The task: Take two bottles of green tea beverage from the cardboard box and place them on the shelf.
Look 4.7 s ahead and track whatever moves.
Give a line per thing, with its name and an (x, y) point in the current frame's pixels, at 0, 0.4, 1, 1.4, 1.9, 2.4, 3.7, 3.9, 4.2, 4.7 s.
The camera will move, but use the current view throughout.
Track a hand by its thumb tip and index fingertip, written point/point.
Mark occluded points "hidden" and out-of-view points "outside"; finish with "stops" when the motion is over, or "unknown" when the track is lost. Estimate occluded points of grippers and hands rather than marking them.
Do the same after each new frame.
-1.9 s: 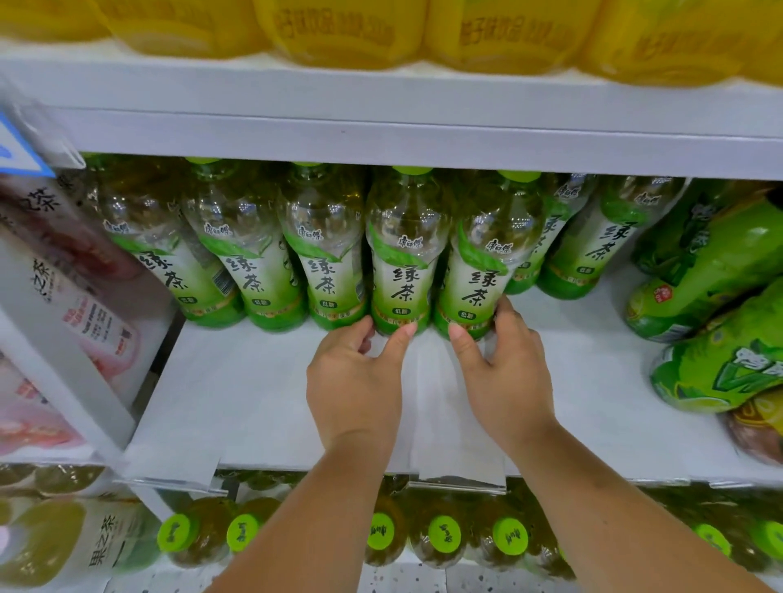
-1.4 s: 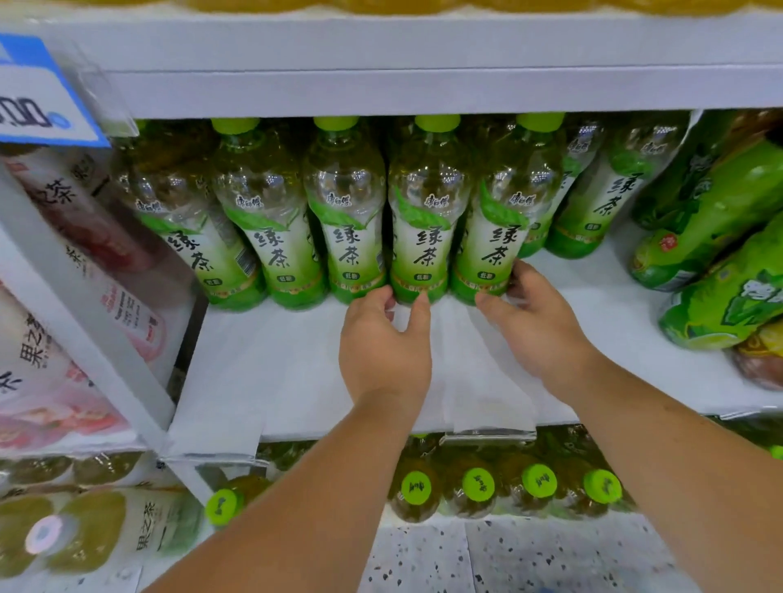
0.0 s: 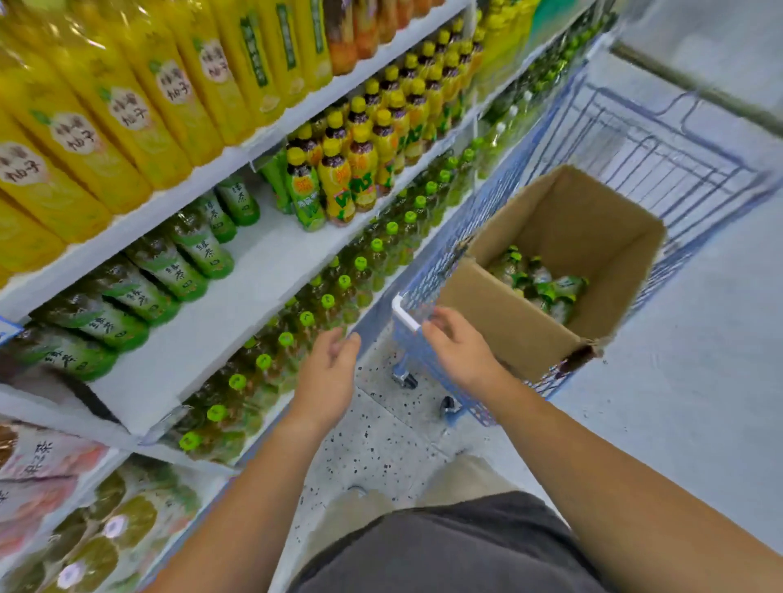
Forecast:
green tea bottle: hidden hidden (501, 280) (501, 280) (501, 280) (501, 281) (518, 261) (525, 257) (535, 242) (519, 233)
green tea bottle: hidden hidden (527, 319) (527, 319) (527, 319) (529, 317) (556, 284) (566, 272) (582, 255) (612, 226)
left hand: (361, 330)/(352, 321) (497, 282)/(490, 286) (570, 251)/(566, 258) (556, 228)/(546, 241) (513, 277)/(499, 284) (508, 293)/(488, 283) (534, 267)/(527, 264) (538, 258)/(535, 254) (551, 243)/(549, 242) (556, 244)/(538, 236)
right hand: (430, 320)/(437, 307) (567, 292)/(564, 284) (616, 277)/(610, 275) (582, 265)/(581, 271) (541, 299)/(541, 311) (516, 316)/(529, 332) (549, 289)/(540, 289) (556, 274)/(547, 276) (563, 253)/(563, 255) (583, 233)/(584, 224)

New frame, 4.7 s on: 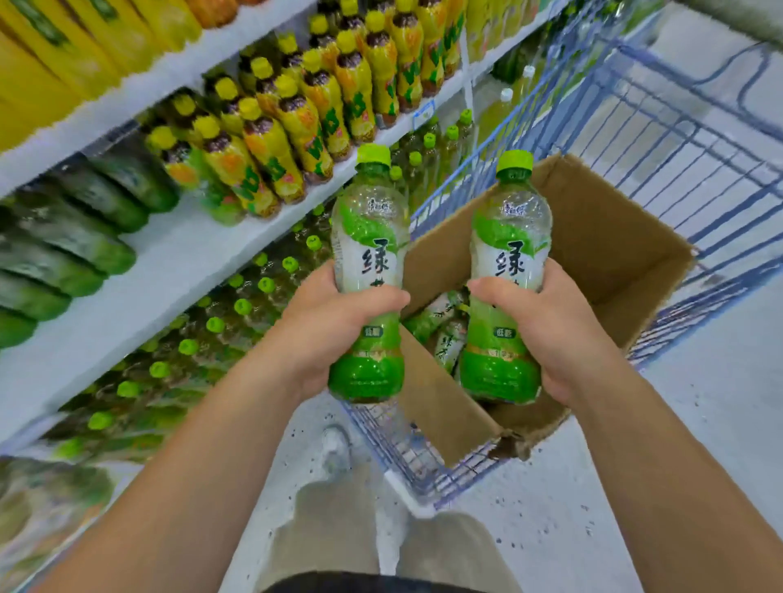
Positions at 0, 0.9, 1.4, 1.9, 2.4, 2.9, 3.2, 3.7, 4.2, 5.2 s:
green tea bottle: (369, 275) (45, 369) (76, 280) (107, 243) (109, 241) (112, 222) (115, 206) (114, 197) stops
green tea bottle: (508, 279) (68, 358) (109, 270) (140, 239) (154, 234) (145, 207) (144, 195) stops
left hand: (409, 302)/(394, 283) (53, 377)/(30, 359) (96, 299)/(65, 290) (130, 264)/(101, 252) (151, 280)/(116, 266) (150, 262)/(122, 260) (151, 248)/(126, 250) (149, 233)/(128, 249) (144, 232)/(131, 247) (132, 237)/(121, 237)
right hand: (469, 282)/(486, 263) (80, 364)/(109, 330) (118, 282)/(120, 253) (143, 254)/(136, 220) (167, 265)/(172, 240) (159, 238)/(169, 220) (161, 226)/(175, 211) (166, 223)/(173, 209) (168, 219)/(172, 198) (169, 218)/(174, 206)

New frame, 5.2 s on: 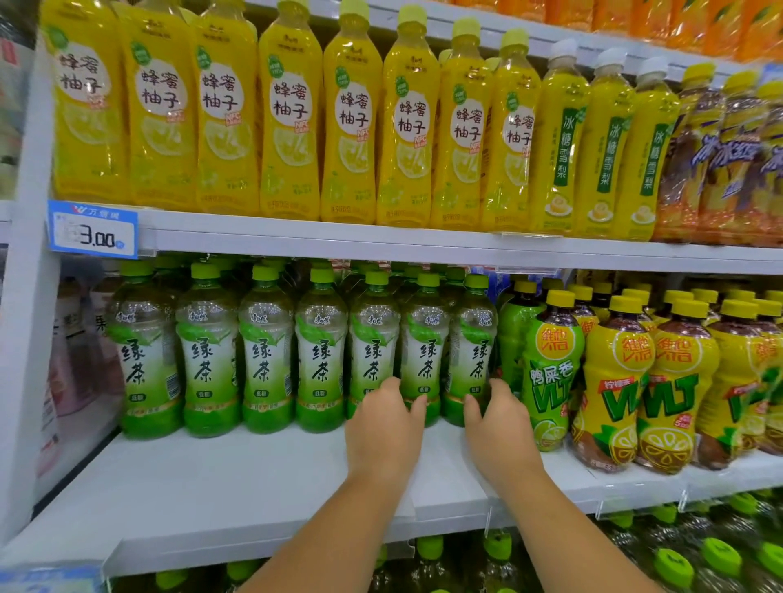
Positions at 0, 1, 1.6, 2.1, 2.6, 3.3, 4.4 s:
green tea bottle: (471, 347) (466, 372) stops
left hand: (422, 389)/(405, 386) (416, 457)/(389, 444) (758, 460)/(588, 467) unknown
right hand: (471, 394)/(480, 387) (463, 456)/(470, 453) outside unknown

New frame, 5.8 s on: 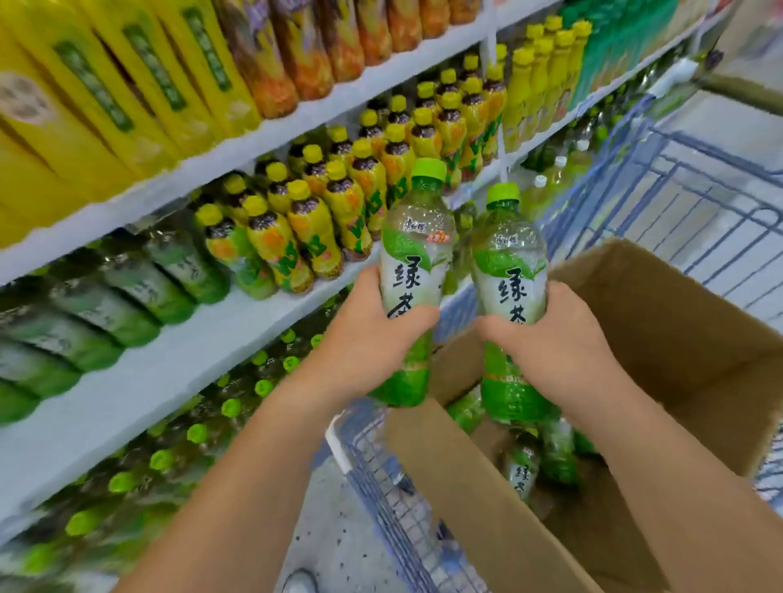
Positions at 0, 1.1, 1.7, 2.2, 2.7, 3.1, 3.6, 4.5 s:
green tea bottle: (414, 281) outside outside outside outside outside outside outside
green tea bottle: (510, 302) outside outside outside outside outside outside outside
left hand: (434, 306)/(412, 276) outside outside outside outside outside outside outside
right hand: (476, 319)/(502, 307) outside outside outside outside/(12, 421) outside/(5, 420) outside/(23, 409) (32, 466)/(44, 443)

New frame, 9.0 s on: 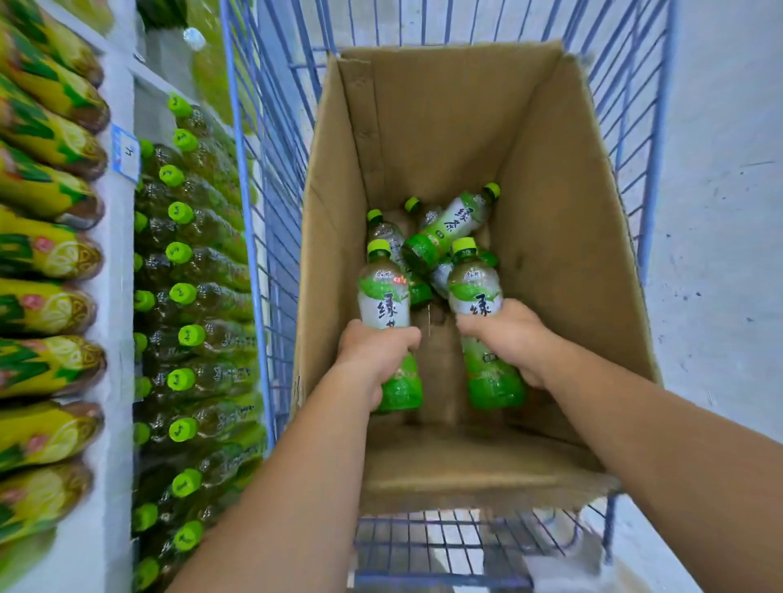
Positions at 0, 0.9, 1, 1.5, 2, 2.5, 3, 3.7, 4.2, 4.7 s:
green tea bottle: (388, 322) outside hidden hidden hidden outside outside outside outside outside
green tea bottle: (482, 324) (761, 510) outside hidden hidden outside outside outside outside outside
left hand: (416, 342)/(394, 333) outside/(363, 559) outside unknown
right hand: (457, 326)/(465, 324) outside/(629, 425) outside/(670, 473) unknown

